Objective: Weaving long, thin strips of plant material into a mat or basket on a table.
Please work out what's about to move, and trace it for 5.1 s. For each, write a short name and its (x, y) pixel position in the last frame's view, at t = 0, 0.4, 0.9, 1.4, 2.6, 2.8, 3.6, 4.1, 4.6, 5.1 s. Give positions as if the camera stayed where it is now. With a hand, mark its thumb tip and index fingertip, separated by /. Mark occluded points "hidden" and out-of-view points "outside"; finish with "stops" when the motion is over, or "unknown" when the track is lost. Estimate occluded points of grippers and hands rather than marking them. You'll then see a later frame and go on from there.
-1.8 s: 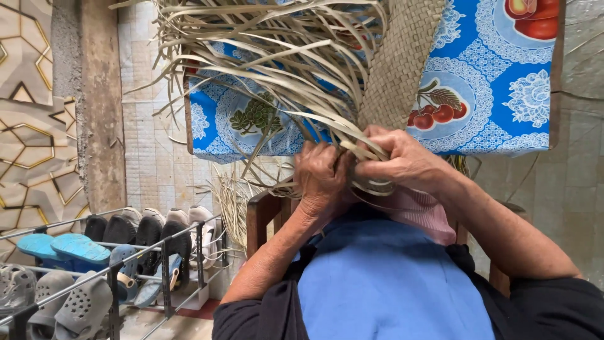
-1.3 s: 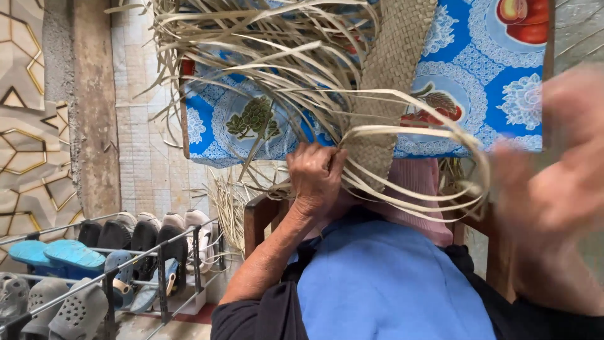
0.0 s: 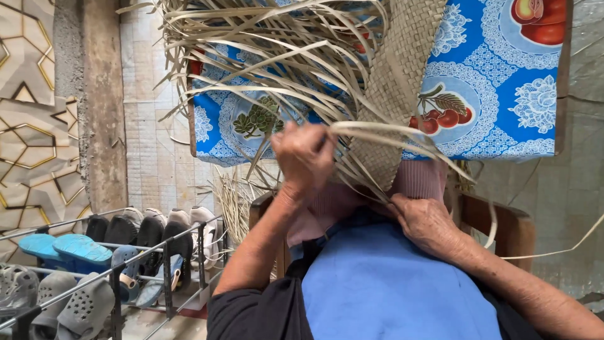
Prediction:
partly woven straw mat with loose strips: (389, 90) (390, 87) (389, 89) (388, 89) (389, 80) (391, 78) (391, 79) (384, 82) (374, 88) (373, 91)
left hand: (331, 133)/(328, 137) (253, 44)/(223, 39) (334, 169)/(326, 166) (338, 159)/(334, 158) (296, 199)/(276, 202) (362, 243)/(353, 230) (332, 152)/(328, 155) (321, 172)/(320, 167) (317, 172)/(317, 171) (324, 174)/(324, 177)
right hand: (391, 209)/(399, 212) (386, 214)/(409, 220) (367, 155)/(358, 142) (352, 152)/(345, 139) (368, 133)/(367, 115) (372, 129)/(369, 103) (374, 124)/(372, 102) (368, 139)/(360, 122) (357, 145)/(356, 124) (362, 142)/(359, 123)

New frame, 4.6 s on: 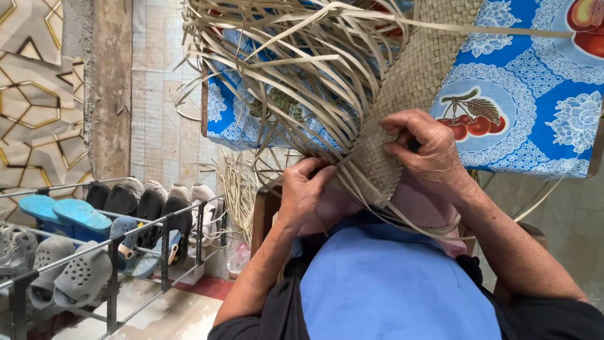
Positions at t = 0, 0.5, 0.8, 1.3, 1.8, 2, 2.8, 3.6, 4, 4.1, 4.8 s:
left hand: (333, 167)/(333, 166) (340, 170)/(340, 173) (340, 171)/(342, 178) (347, 171)/(347, 173) (346, 169)/(348, 171) (353, 173)/(354, 177) (354, 169)/(354, 166) (357, 170)/(354, 174) (354, 164)/(353, 171) (358, 166)/(356, 172) (359, 164)/(357, 166)
right hand: (380, 144)/(383, 122) (387, 142)/(387, 122) (388, 143)/(388, 120) (391, 142)/(389, 118) (351, 181)/(353, 175) (358, 190)/(361, 187) (370, 194)/(369, 191) (357, 159)/(354, 163) (367, 185)/(364, 186) (365, 191)/(367, 191) (379, 184)/(381, 187)

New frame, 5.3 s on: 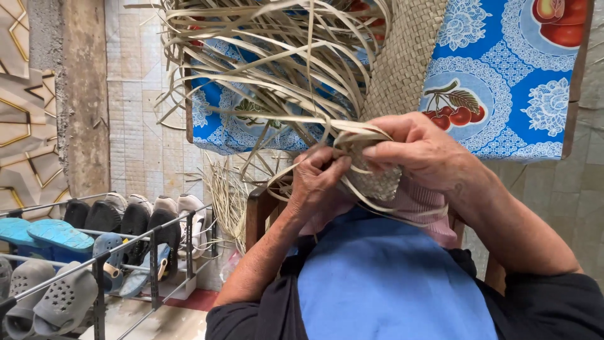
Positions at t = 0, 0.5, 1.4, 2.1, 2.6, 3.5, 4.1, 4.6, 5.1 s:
partly woven straw mat with loose strips: (396, 83) (393, 81) (395, 80) (396, 80) (397, 78) (394, 78) (403, 71) stops
left hand: (351, 159)/(348, 160) (347, 157)/(346, 155) (349, 155)/(347, 155) (355, 145)/(351, 149) (231, 42)/(239, 51) (343, 157)/(341, 158) (340, 137)/(341, 139) (350, 141)/(341, 139) (363, 171)/(358, 159)
right hand: (360, 156)/(350, 146) (353, 149)/(353, 154) (448, 172)/(441, 171) (395, 208)/(412, 188) (415, 208)/(417, 206) (390, 142)/(388, 123) (394, 128)/(396, 115) (368, 140)/(363, 130) (357, 145)/(359, 136)

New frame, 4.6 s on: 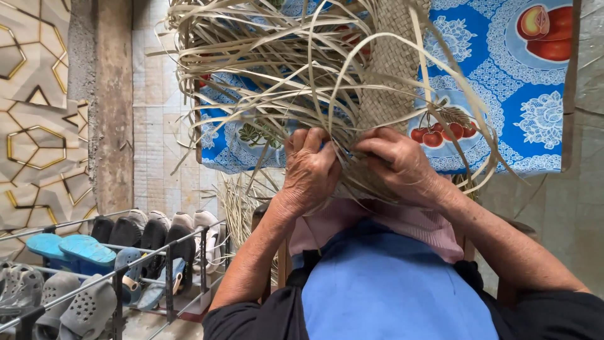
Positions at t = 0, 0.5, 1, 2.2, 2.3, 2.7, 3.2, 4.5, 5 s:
partly woven straw mat with loose strips: (387, 93) (387, 93) (384, 98) (377, 100) (380, 98) stops
left hand: (343, 158)/(334, 157) (353, 187)/(347, 176) (348, 164)/(342, 146) (321, 317)/(336, 305) (350, 323)/(372, 299) (328, 169)/(311, 161) (325, 158)/(314, 163) (342, 168)/(327, 172) (340, 168)/(338, 170)
right hand: (359, 157)/(353, 148) (351, 162)/(352, 153) (355, 167)/(353, 161) (382, 126)/(374, 122) (388, 121)/(381, 117) (376, 125)/(370, 114) (376, 126)/(371, 117) (380, 129)/(379, 116) (388, 121)/(392, 100)

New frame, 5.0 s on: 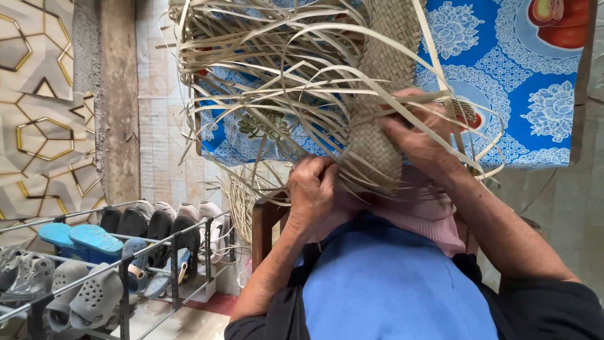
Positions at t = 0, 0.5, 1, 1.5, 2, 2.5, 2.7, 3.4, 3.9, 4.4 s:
partly woven straw mat with loose strips: (381, 90) (375, 91) (383, 92) (381, 92) (375, 96) (375, 94) (370, 91) (371, 89) (372, 88) (366, 92)
left hand: (336, 163)/(335, 165) (326, 171)/(328, 178) (330, 172)/(333, 181) (338, 172)/(339, 178) (330, 174)/(330, 179) (328, 169)/(327, 169) (324, 168)/(323, 168) (329, 171)/(332, 168) (327, 172)/(331, 171) (327, 173)/(328, 173)
right hand: (384, 116)/(389, 94) (410, 84)/(418, 67) (397, 91)/(416, 84) (414, 115)/(412, 110) (401, 71)/(426, 63) (366, 131)/(355, 122) (360, 134)/(352, 126) (360, 134)/(354, 126) (360, 135)/(352, 126) (338, 158)/(327, 149)

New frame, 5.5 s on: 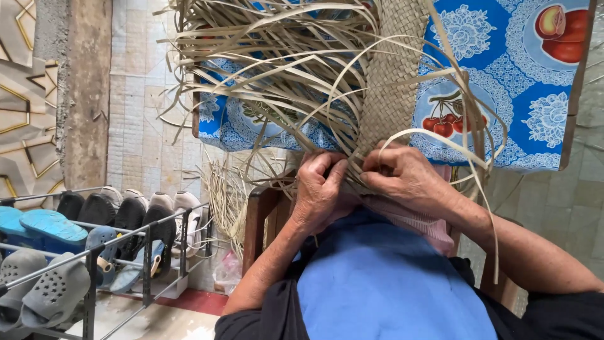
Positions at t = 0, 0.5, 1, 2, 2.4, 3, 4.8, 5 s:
left hand: (347, 161)/(347, 160) (343, 157)/(343, 153) (350, 156)/(346, 157) (350, 155)/(349, 157) (349, 152)/(349, 153) (350, 149)/(347, 159) (364, 138)/(360, 143) (369, 134)/(354, 150)
right hand: (364, 176)/(360, 171) (362, 161)/(351, 159) (350, 148)/(342, 145) (360, 166)/(368, 162) (369, 172)/(361, 173) (362, 146)/(356, 143) (567, 182)/(576, 146) outside/(573, 286)

